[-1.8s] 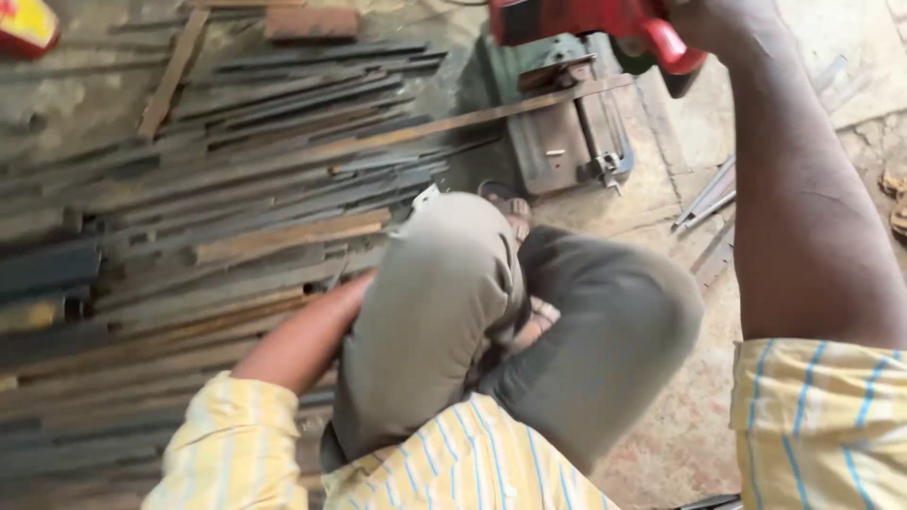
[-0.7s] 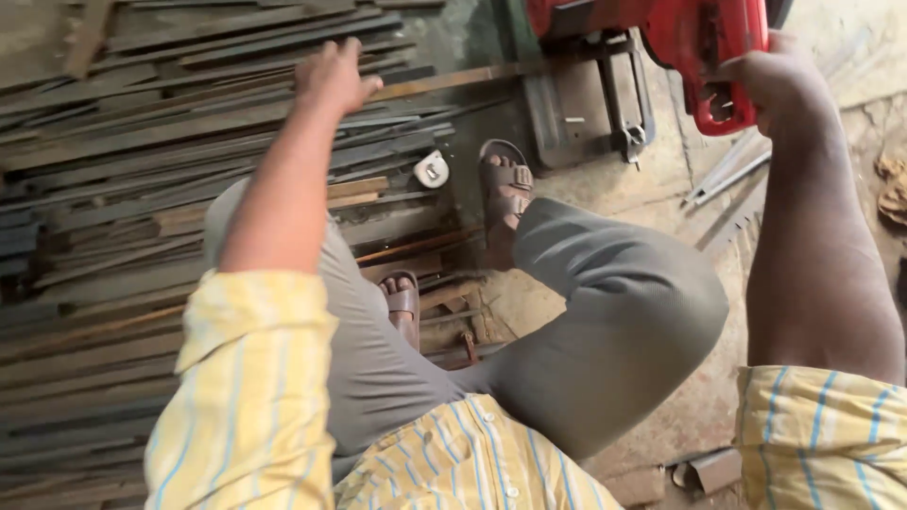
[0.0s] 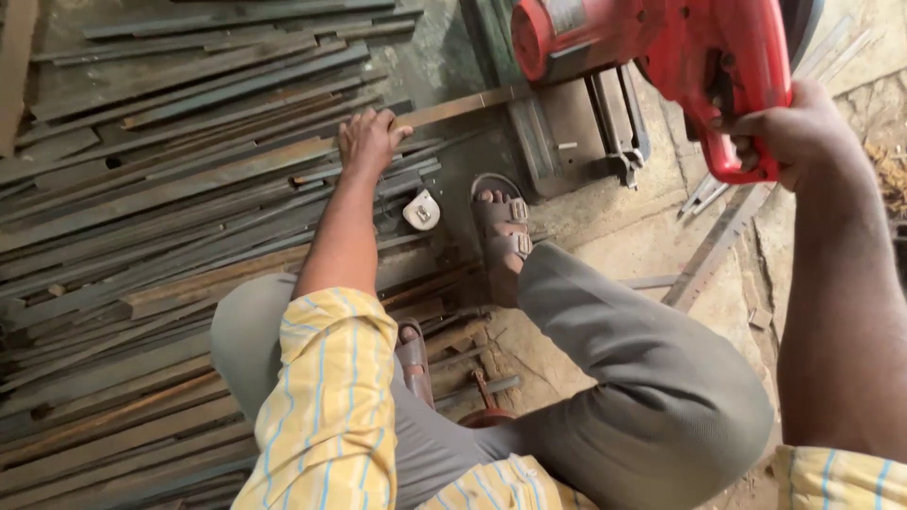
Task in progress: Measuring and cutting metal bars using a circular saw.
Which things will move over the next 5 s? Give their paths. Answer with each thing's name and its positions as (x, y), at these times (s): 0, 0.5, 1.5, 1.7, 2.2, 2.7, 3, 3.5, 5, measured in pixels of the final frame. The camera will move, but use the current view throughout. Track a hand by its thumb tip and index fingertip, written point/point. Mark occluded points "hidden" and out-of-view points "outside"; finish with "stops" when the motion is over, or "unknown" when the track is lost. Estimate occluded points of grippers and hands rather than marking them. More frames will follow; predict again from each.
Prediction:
red circular chop saw: (669, 45) (677, 50) (676, 45) (676, 45) (673, 47) (671, 44) (654, 29) (650, 23) (662, 75)
right hand: (720, 128)/(729, 110) (728, 125)/(739, 106) (724, 130)/(732, 113) (722, 133)/(731, 118) (719, 134)/(729, 119) (715, 141)/(724, 123) (711, 149)/(719, 137) (697, 147)/(704, 137) (716, 142)/(725, 132)

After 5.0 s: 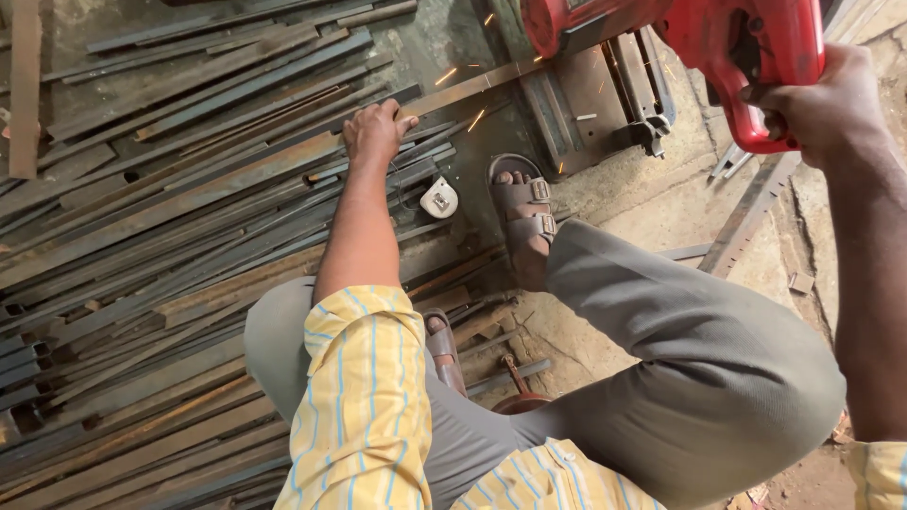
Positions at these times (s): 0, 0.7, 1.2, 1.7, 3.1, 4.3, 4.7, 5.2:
red circular chop saw: (683, 28) (689, 57) (689, 62) (682, 51) outside (688, 14) (688, 14) (679, 14)
long rusty flat metal bar: (305, 152) (310, 153) (312, 152) (309, 153) (323, 144) (340, 130) stops
left hand: (417, 119)/(397, 114) (419, 123)/(400, 115) (418, 124)/(399, 117) (416, 126)/(397, 120) (430, 109)/(409, 106) (452, 92)/(431, 88) stops
right hand: (750, 101)/(760, 88) (741, 102)/(756, 99) (739, 101)/(754, 95) (735, 101)/(749, 87) (754, 25)/(767, 4) (749, 72)/(760, 60) (750, 75)/(760, 58) (743, 75)/(751, 61)

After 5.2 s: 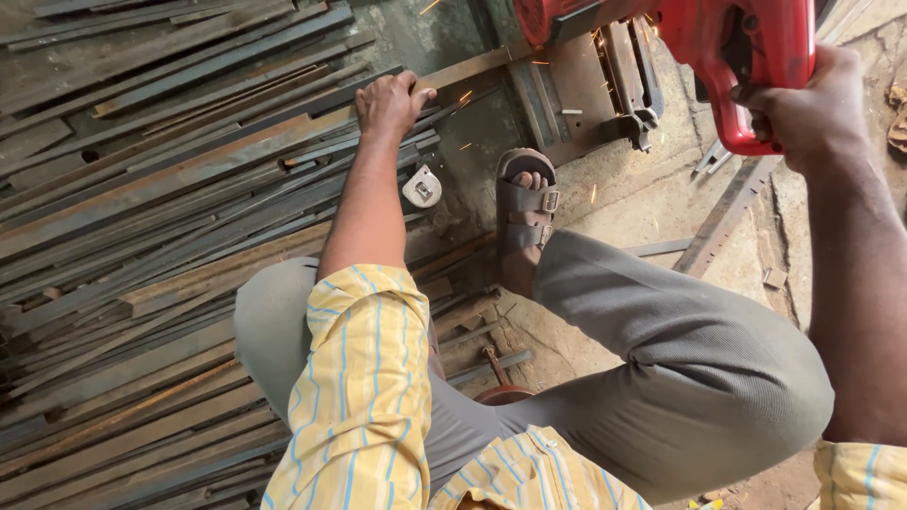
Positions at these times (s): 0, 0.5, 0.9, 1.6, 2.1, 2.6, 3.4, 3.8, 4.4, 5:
red circular chop saw: (680, 25) (673, 19) (669, 12) (667, 11) outside outside (665, 22) (663, 23) (656, 23) (655, 10)
right hand: (742, 96)/(751, 82) (732, 113)/(744, 90) (727, 114)/(741, 89) (729, 108)/(738, 78) (748, 112)/(757, 81) (767, 24)/(784, 5) (727, 94)/(736, 81) (723, 98)/(733, 86) (721, 106)/(730, 93) (718, 108)/(728, 75)

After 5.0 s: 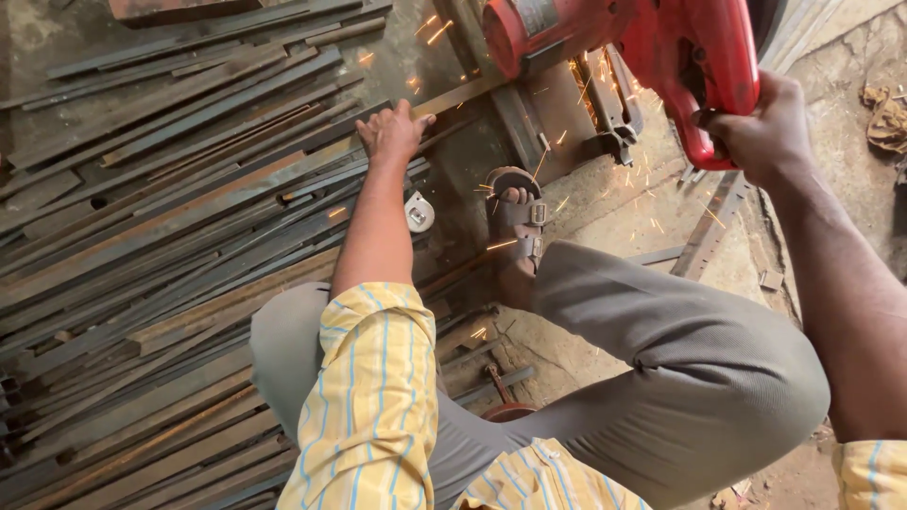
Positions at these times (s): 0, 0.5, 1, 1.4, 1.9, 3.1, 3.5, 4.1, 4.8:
red circular chop saw: (635, 37) (641, 23) (635, 19) (630, 29) outside (632, 25) (631, 25) (631, 30) (636, 13)
long rusty flat metal bar: (320, 157) (324, 150) (320, 152) (320, 159) (292, 159) (310, 157) (308, 156) (318, 155) (316, 153)
left hand: (434, 118)/(405, 113) (432, 117)/(404, 110) (430, 119)/(403, 113) (426, 124)/(400, 116) (406, 126)/(374, 123) (425, 116)/(397, 116) stops
right hand: (702, 121)/(708, 91) (703, 129)/(711, 95) (693, 126)/(703, 94) (679, 149)/(691, 115) outside/(768, 1) (698, 100)/(710, 97) (696, 106)/(703, 99) (695, 110)/(708, 100) (694, 130)/(701, 103)

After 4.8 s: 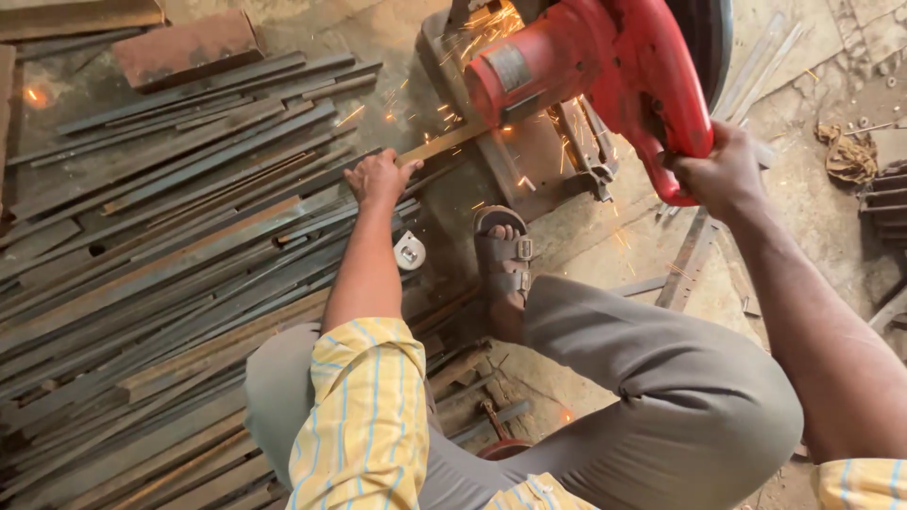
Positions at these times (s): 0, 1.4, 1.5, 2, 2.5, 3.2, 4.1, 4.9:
red circular chop saw: (602, 64) (588, 79) (586, 64) (590, 8) outside (598, 41) (602, 51) (594, 50)
long rusty flat metal bar: (315, 200) (316, 204) (307, 212) (261, 222) (285, 209) (302, 200) (305, 197) (307, 191)
left hand: (422, 162)/(395, 162) (414, 174)/(387, 171) (402, 183)/(376, 175) (354, 193)/(323, 183) (384, 176)/(356, 167) (403, 159)/(378, 159) (409, 157)/(384, 154) (402, 164)/(379, 163)
right hand: (666, 162)/(669, 138) (646, 185)/(649, 154) (654, 173)/(653, 141) (660, 12)/(676, 2) outside (665, 96)/(670, 93) (660, 122)/(665, 120) (649, 145)/(653, 125)

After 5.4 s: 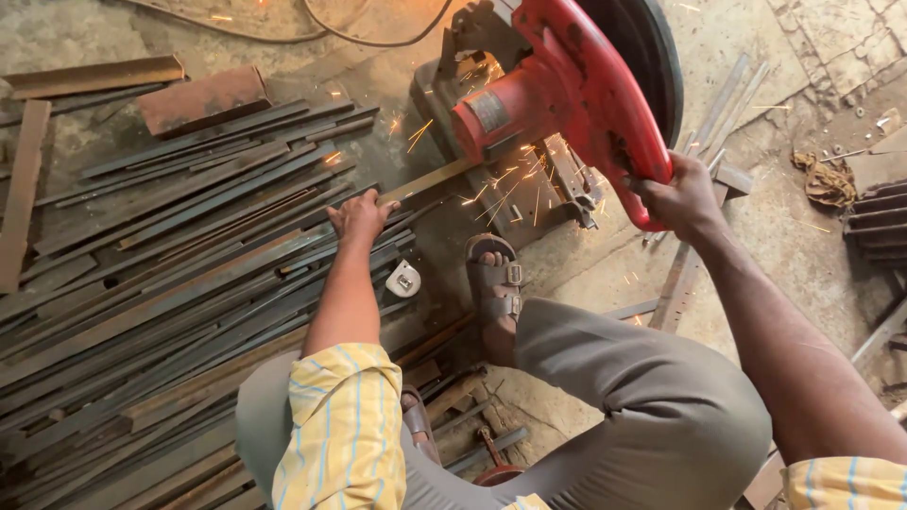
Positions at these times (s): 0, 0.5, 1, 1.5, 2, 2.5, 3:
red circular chop saw: (567, 96) (567, 125) (543, 70) (546, 82) (553, 114) stops
long rusty flat metal bar: (300, 238) (302, 249) (264, 253) (295, 236) stops
left hand: (398, 202)/(377, 200) (398, 206)/(375, 196) (363, 217)/(334, 216) (389, 194)/(362, 193) stops
right hand: (628, 182)/(633, 172) (628, 216)/(630, 202) (619, 74)/(621, 55) (610, 107)/(613, 96) (607, 139)/(618, 144) (612, 149)/(619, 152) (604, 158)/(612, 158)

